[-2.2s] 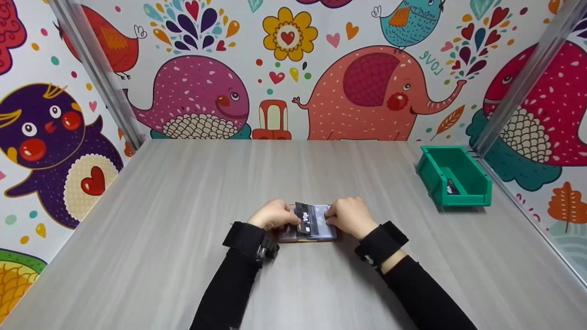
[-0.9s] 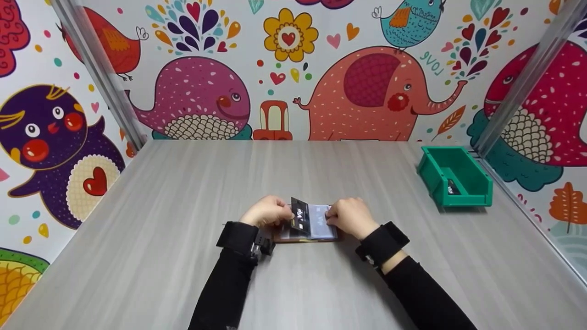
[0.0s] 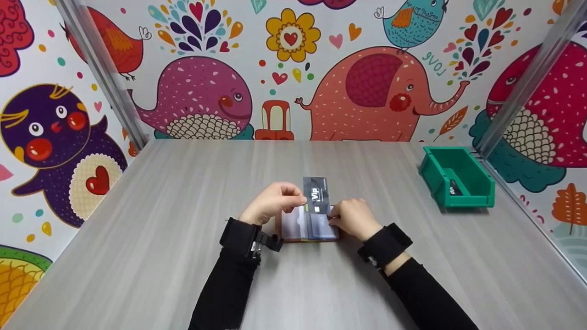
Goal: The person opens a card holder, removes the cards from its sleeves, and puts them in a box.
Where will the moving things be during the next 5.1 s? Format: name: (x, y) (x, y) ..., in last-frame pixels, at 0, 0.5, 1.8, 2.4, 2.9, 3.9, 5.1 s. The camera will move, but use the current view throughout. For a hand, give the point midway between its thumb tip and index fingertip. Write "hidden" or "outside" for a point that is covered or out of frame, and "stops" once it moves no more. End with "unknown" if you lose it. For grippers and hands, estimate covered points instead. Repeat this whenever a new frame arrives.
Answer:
black VIP card: (316, 195) (317, 196) (320, 199) (321, 199) (322, 200) (340, 196) (414, 187)
left hand: (301, 207) (303, 209) (307, 211) (308, 212) (308, 214) (283, 212) (278, 223)
right hand: (330, 226) (341, 203) (331, 208) (332, 209) (334, 210) (350, 204) (423, 194)

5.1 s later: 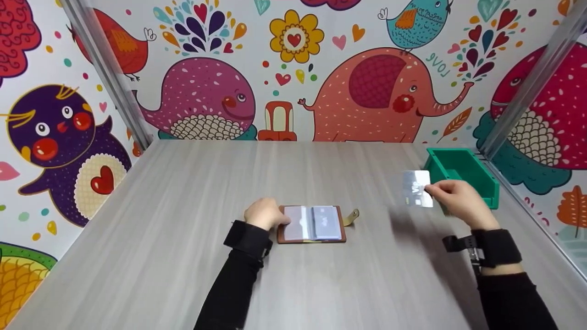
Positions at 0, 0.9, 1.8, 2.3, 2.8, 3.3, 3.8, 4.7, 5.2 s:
black VIP card: (417, 189) (454, 176) (471, 176) (464, 181) (457, 185) stops
right hand: (426, 196) (464, 185) (484, 184) unknown

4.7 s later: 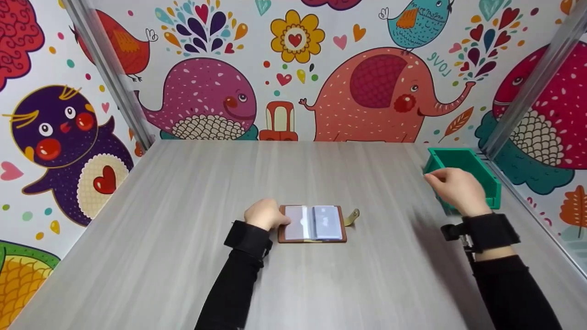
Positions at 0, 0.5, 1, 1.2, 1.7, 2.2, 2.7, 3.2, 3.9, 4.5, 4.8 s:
right hand: (423, 182) (392, 187) (364, 199) (357, 202) (342, 209) (336, 213) (333, 213) (333, 215) (333, 217) (331, 221) (331, 222)

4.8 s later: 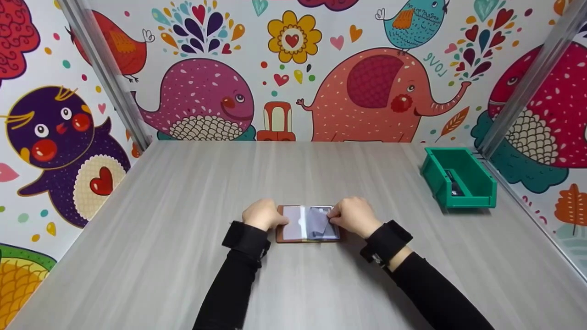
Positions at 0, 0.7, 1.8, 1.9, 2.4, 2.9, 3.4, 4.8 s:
left hand: (279, 225) (279, 225) (281, 219) (285, 216) (308, 223) (313, 232) (311, 231) (306, 229)

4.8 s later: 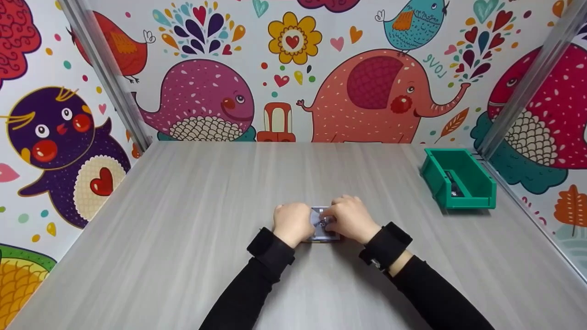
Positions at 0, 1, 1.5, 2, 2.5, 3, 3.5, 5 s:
left hand: (306, 230) (287, 222) (283, 222) (281, 224) (281, 224) (282, 226) (280, 224) (304, 229)

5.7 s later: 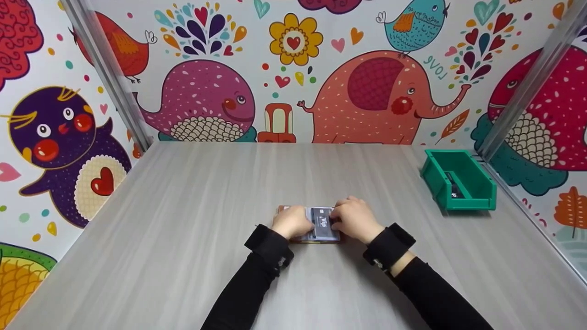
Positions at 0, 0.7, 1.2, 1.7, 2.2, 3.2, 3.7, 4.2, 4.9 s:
black VIP card: (323, 223) (323, 223) (323, 222) (322, 222) (322, 222) (312, 221) (309, 221) (306, 220) (303, 209)
left hand: (308, 231) (310, 231) (310, 230) (309, 231) (309, 231) (300, 230) (297, 229) (291, 227) (288, 220)

